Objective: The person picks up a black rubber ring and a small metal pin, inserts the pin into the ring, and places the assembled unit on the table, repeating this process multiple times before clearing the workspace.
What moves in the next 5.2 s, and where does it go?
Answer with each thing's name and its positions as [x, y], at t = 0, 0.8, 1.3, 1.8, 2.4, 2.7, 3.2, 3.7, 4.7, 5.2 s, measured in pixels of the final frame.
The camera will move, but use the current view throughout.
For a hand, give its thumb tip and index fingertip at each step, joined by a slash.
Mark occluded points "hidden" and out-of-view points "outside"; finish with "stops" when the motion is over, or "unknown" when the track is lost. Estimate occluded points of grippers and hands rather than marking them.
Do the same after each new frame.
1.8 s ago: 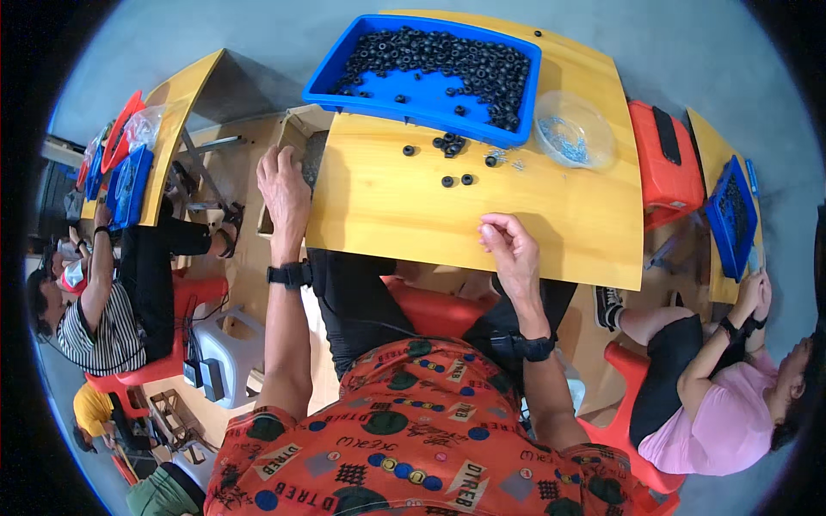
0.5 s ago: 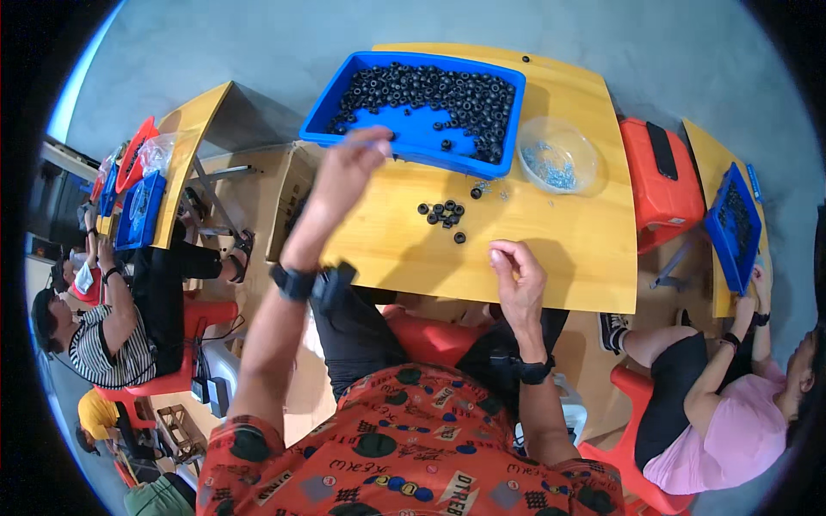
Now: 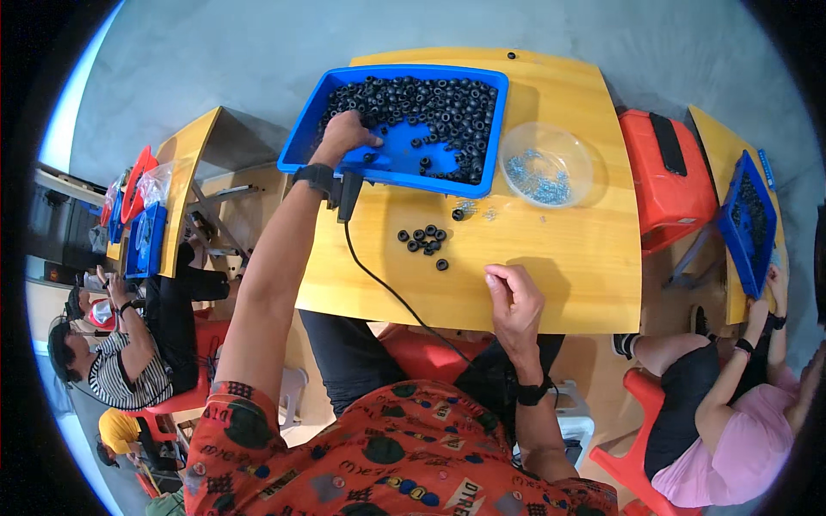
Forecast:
handful of black rubber rings: [467, 139] [454, 142] [449, 143] [461, 144] [462, 149] [444, 145] [379, 196] [402, 224] [413, 221] [419, 225]
left hand: [372, 148]/[355, 129] [434, 167]/[449, 124] [451, 162]/[447, 120] [454, 163]/[463, 138] [473, 156]/[474, 144] [460, 136]/[456, 127] [397, 176]/[392, 171] [418, 226]/[423, 214] [434, 235]/[434, 210] [428, 228]/[427, 210]
right hand: [490, 278]/[491, 273] [464, 220]/[500, 184] [451, 212]/[488, 177] [442, 208]/[491, 176] [467, 213]/[506, 176] [497, 250]/[530, 213] [454, 264]/[466, 234] [424, 241]/[427, 210] [443, 236]/[448, 208] [453, 218]/[455, 199]

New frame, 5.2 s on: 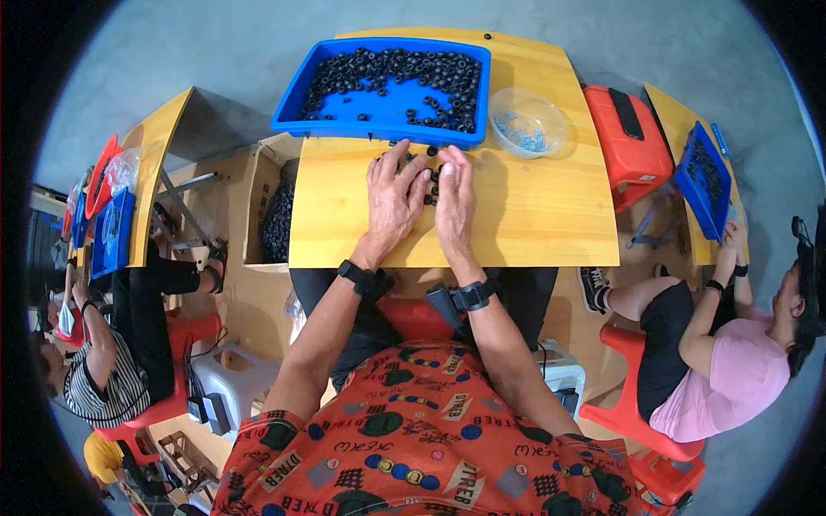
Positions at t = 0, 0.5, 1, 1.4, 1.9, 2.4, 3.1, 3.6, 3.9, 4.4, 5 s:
black rubber ring: hidden hidden [439, 214] [444, 213] [448, 214] [435, 219] [375, 218] [383, 219] [404, 220] [398, 225] [377, 216]
left hand: [423, 178]/[421, 162] [405, 165]/[397, 150] [374, 172]/[372, 157] [378, 214]/[370, 197] [413, 234]/[411, 213] [423, 231]/[418, 214] [374, 228]/[373, 216] [387, 232]/[381, 213] [404, 234]/[401, 212] [398, 238]/[395, 218] [379, 227]/[376, 211]
right hand: [449, 166]/[446, 152] [463, 213]/[469, 190] [458, 225]/[463, 206] [439, 224]/[444, 207] [447, 226]/[456, 203] [436, 234]/[442, 201] [454, 214]/[455, 205] [439, 213]/[443, 207] [437, 222]/[434, 213] [439, 226]/[440, 215] [529, 183]/[529, 174]

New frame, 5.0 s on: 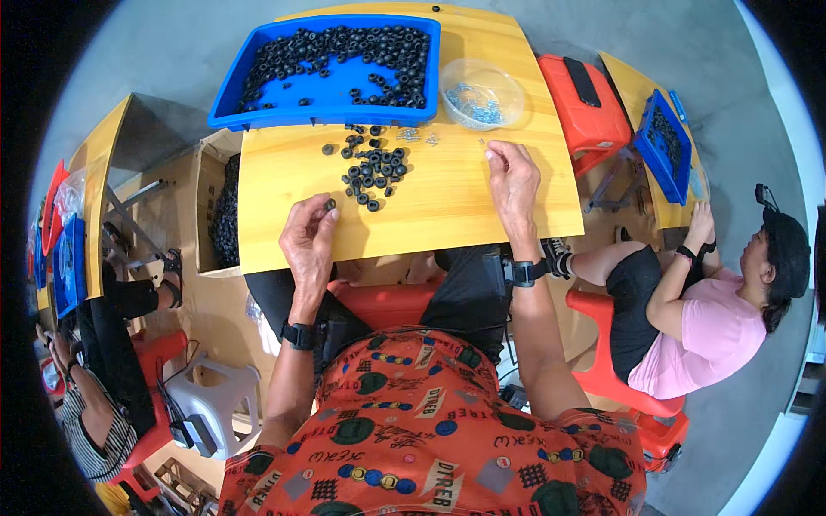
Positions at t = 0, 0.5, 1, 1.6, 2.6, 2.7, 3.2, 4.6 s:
black rubber ring: [329, 205] [336, 207] [343, 207] [352, 207] [358, 232] [365, 242] [346, 220] [370, 219]
small black cap: [388, 192] [388, 192] [388, 192] [388, 192] [388, 192] [388, 192] [389, 191] [378, 217]
small metal pin: hidden [429, 150] [447, 155] [405, 181] [362, 232] [368, 243] [348, 220] [373, 218]
right hand: [488, 157]/[487, 147] [436, 156]/[432, 147] [450, 159]/[449, 153] [416, 184]/[410, 175] [369, 237]/[366, 228] [371, 243]/[371, 233] [403, 201]/[397, 193] [387, 218]/[379, 213]

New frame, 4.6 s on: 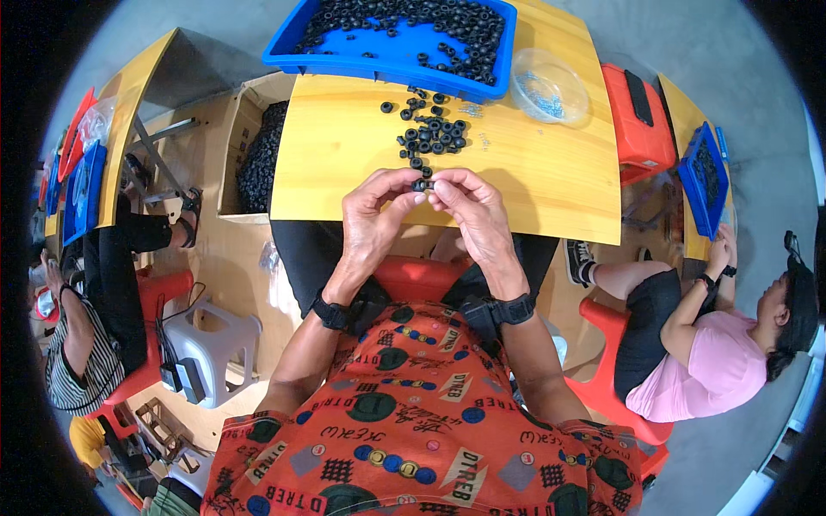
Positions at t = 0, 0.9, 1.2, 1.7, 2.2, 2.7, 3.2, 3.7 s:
black rubber ring: [419, 186] [427, 196] [427, 200] [427, 203] [416, 216] [417, 207] [346, 154] [349, 151]
small black cap: [430, 184] [434, 196] [432, 200] [432, 203] [418, 216] [421, 207] [349, 151] [353, 149]
left hand: [415, 201]/[416, 179] [416, 206]/[424, 187] [421, 211]/[428, 191] [422, 216]/[431, 194] [406, 224]/[424, 201] [404, 219]/[419, 201] [338, 170]/[338, 144] [389, 193]/[385, 170]
right hand: [438, 187]/[430, 181] [439, 196]/[433, 186] [436, 198]/[425, 180] [437, 206]/[433, 180] [418, 218]/[417, 196] [425, 206]/[416, 187] [461, 198]/[463, 190] [430, 188]/[435, 175]

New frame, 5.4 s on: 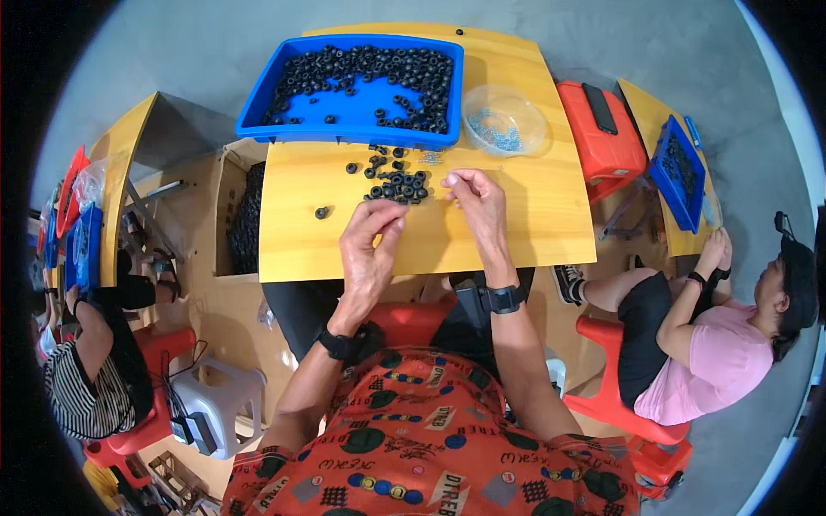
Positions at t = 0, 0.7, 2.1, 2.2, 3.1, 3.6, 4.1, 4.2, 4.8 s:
black rubber ring: hidden [384, 228] [402, 257] [405, 253] [343, 228] [344, 227] [351, 226] stops
small metal pin: [444, 184] [400, 226] [403, 257] [406, 253] [341, 228] [343, 227] [351, 226] stops
left hand: [396, 228]/[400, 214] [387, 242]/[380, 217] [394, 269]/[399, 249] [399, 266]/[405, 247] [340, 238]/[335, 226] [341, 237]/[335, 225] [353, 237]/[346, 228] stops
right hand: [448, 180]/[446, 180] [404, 234]/[401, 225] [405, 259]/[403, 245] [410, 256]/[408, 243] [478, 236]/[481, 233] [488, 249]/[490, 241] [432, 220]/[435, 211] [425, 221]/[425, 214] [419, 207]/[420, 198]

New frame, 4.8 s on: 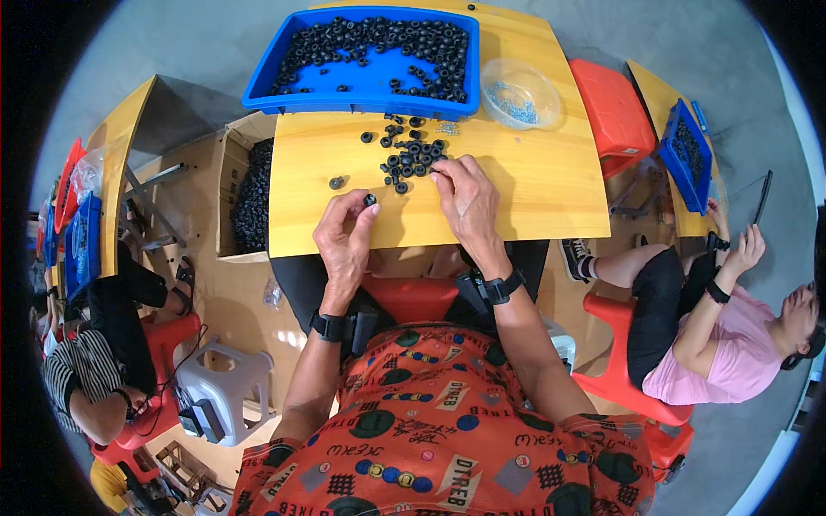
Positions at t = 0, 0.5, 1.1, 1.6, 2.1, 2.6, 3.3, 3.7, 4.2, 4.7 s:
black smartphone: [763, 200] [763, 200] [763, 200] [763, 200] [763, 200] [763, 200] outside outside [701, 303] [687, 306]
small black cap: [431, 169] [437, 191] [439, 192] [434, 189] [434, 190] [441, 184] stops
left hand: [371, 211]/[365, 199] [368, 213]/[364, 198] [366, 207]/[362, 193] [360, 204]/[357, 188] [358, 201]/[356, 187] [413, 217]/[395, 178] [631, 505]/[648, 496] outside [724, 275]/[745, 354] [713, 264]/[723, 354]
right hand: [437, 179]/[438, 169] [439, 198]/[437, 187] [436, 200]/[440, 189] [432, 198]/[434, 188] [430, 198]/[434, 190] [432, 191]/[441, 166] [441, 195]/[444, 173] stops

